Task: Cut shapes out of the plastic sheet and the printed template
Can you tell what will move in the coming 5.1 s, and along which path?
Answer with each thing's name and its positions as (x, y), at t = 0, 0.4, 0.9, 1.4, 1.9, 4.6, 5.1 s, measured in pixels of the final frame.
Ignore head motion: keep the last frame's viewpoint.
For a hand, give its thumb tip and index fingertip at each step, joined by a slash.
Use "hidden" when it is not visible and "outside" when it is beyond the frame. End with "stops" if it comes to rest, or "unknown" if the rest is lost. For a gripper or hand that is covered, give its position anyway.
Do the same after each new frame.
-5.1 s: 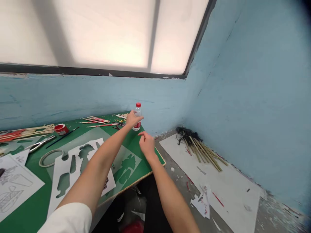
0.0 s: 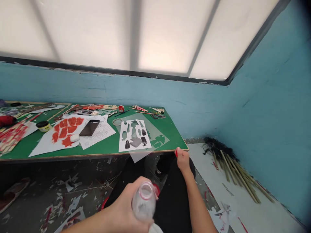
clear water bottle with red label: (144, 203) (128, 203) (124, 208) (122, 214) (138, 198) (166, 110) (166, 110)
red bottle cap: (176, 153) (140, 191) (134, 196) hidden hidden (170, 101) (170, 101)
left hand: (148, 223)/(150, 196) (126, 214)/(136, 191) (123, 219)/(132, 192) outside/(134, 210) (139, 204)/(140, 186) unknown
right hand: (170, 151)/(171, 150) (136, 192)/(138, 193) (131, 198)/(132, 195) (126, 216)/(131, 206) (141, 187)/(139, 182) unknown

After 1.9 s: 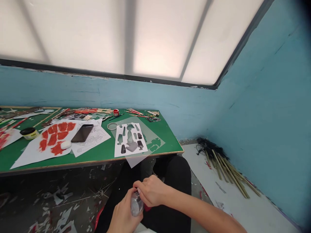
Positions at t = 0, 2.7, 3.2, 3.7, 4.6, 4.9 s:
clear water bottle with red label: (136, 205) (162, 113) stops

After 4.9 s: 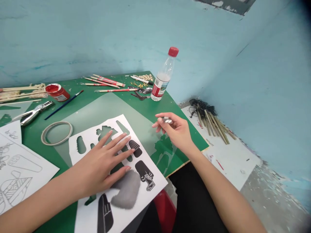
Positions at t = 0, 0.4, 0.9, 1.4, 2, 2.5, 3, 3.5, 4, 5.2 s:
printed paper template with cut-outs: (113, 173) (118, 181) (132, 177) (126, 182) stops
green craft knife: (165, 120) (171, 122) (164, 139) (165, 146) (158, 148) (157, 151) (158, 152) (158, 153) (159, 153) (159, 155)
left hand: (127, 166)/(136, 151) (134, 171)/(141, 152) (126, 157)/(126, 141) (125, 156)/(135, 144) stops
right hand: (159, 119)/(155, 118) (156, 121)/(160, 128) (143, 132)/(146, 136) (150, 142)/(157, 153) (136, 147)/(144, 153) (136, 148)/(145, 155) (136, 149)/(144, 156) (137, 149)/(144, 156) stops

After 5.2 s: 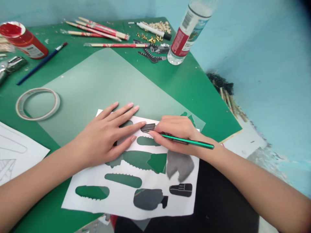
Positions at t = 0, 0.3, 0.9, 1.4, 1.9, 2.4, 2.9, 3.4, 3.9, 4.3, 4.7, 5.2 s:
green craft knife: (183, 140) (183, 138) (184, 137) (184, 137) (185, 137) (185, 137) (186, 137) (187, 138) (187, 138) (188, 138) stops
right hand: (151, 133)/(161, 141) (152, 134)/(160, 140) (151, 134)/(160, 140) (153, 135)/(161, 140) (154, 135)/(163, 140) (155, 136)/(164, 141) (156, 136)/(165, 141) (157, 137)/(165, 141) (158, 137)/(165, 141) (159, 137)/(167, 141) (160, 138)/(167, 141) (161, 139)/(168, 142)

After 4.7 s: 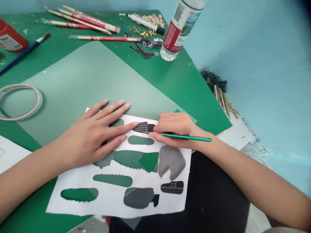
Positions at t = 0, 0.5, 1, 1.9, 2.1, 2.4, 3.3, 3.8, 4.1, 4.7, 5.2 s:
green craft knife: (180, 136) (181, 137) (182, 137) (184, 138) (185, 138) (186, 138) (189, 139) (190, 140) (190, 140) (191, 139) (197, 130)
right hand: (151, 136)/(159, 139) (153, 137)/(160, 140) (154, 137)/(161, 140) (157, 137)/(163, 141) (157, 137)/(165, 141) (159, 138)/(166, 141) (160, 138)/(167, 141) (162, 139)/(169, 142) (163, 139)/(170, 143) (164, 139)/(171, 142) (166, 131)/(173, 137)

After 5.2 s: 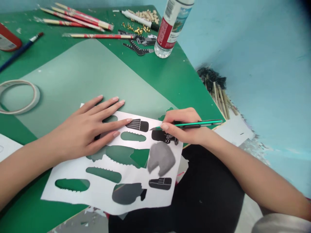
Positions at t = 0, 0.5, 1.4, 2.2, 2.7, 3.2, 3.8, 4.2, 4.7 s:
printed paper template with cut-outs: (117, 161) (97, 155) (92, 148) (92, 150) (91, 150) (91, 148) stops
green craft knife: (187, 125) (183, 151) (167, 146) (167, 148) (167, 140) (168, 142) (167, 142) (168, 141) (166, 136)
left hand: (114, 130)/(131, 121) (129, 146)/(138, 120) (132, 147)/(137, 118) (131, 147)/(137, 118) (129, 145)/(138, 118) (129, 146)/(138, 119) (130, 146)/(138, 119) (129, 146)/(138, 119) (126, 145)/(139, 120)
right hand: (158, 126)/(166, 132) (146, 144)/(158, 155) (137, 136)/(144, 143) (138, 137)/(146, 146) (137, 134)/(148, 141) (137, 136)/(148, 142) (138, 136)/(149, 143) (138, 137)/(149, 142) (135, 136)/(149, 141)

